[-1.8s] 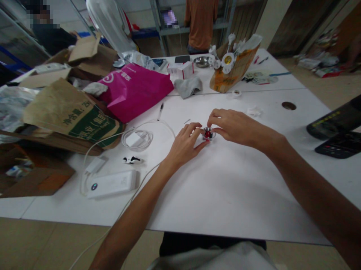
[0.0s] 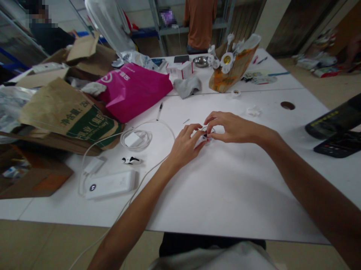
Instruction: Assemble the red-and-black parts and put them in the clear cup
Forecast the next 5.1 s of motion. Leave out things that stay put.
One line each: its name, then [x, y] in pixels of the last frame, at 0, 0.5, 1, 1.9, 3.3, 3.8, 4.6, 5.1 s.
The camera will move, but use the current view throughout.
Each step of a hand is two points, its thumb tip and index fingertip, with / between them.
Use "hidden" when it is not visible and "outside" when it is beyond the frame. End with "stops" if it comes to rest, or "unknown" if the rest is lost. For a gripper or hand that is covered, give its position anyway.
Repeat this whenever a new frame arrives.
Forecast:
right hand: [210, 136]/[208, 138] [215, 133]/[212, 133] [211, 139]/[209, 137] [215, 130]/[204, 132] [210, 130]/[207, 130] [211, 132]/[210, 134] [210, 134]/[208, 135] [208, 135]/[207, 137]

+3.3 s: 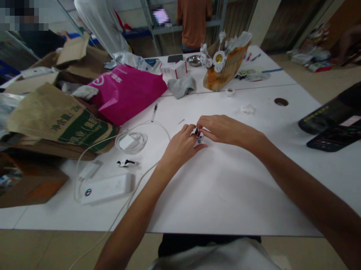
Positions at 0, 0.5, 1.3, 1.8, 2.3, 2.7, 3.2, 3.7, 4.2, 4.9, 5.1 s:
small red-and-black parts: [197, 132] [200, 135] [198, 136] [199, 138] [199, 139] [199, 139] [202, 136] stops
left hand: [205, 146]/[200, 138] [203, 144]/[202, 141] [200, 142]/[203, 137] [203, 144]/[202, 140] [202, 146]/[203, 141] [202, 146]/[203, 140] [200, 145]/[199, 132] [197, 140]/[201, 139] [186, 122]/[185, 122] [159, 121]/[168, 144] [161, 120]/[170, 144]
right hand: [204, 129]/[201, 130] [205, 131]/[204, 134] [204, 134]/[202, 135] [202, 135]/[201, 137] [200, 136]/[200, 138] [201, 139]/[201, 139] [214, 106]/[225, 117] [251, 81]/[276, 96] [252, 97]/[258, 115] [260, 112]/[254, 135] [262, 111]/[254, 136]

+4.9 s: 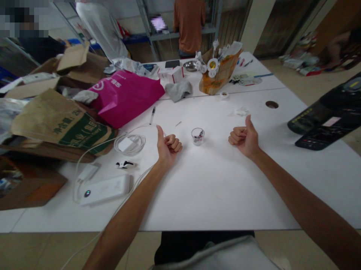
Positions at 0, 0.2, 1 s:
left hand: [157, 124]/[166, 146] [158, 123]/[167, 146] [164, 123]/[168, 146]

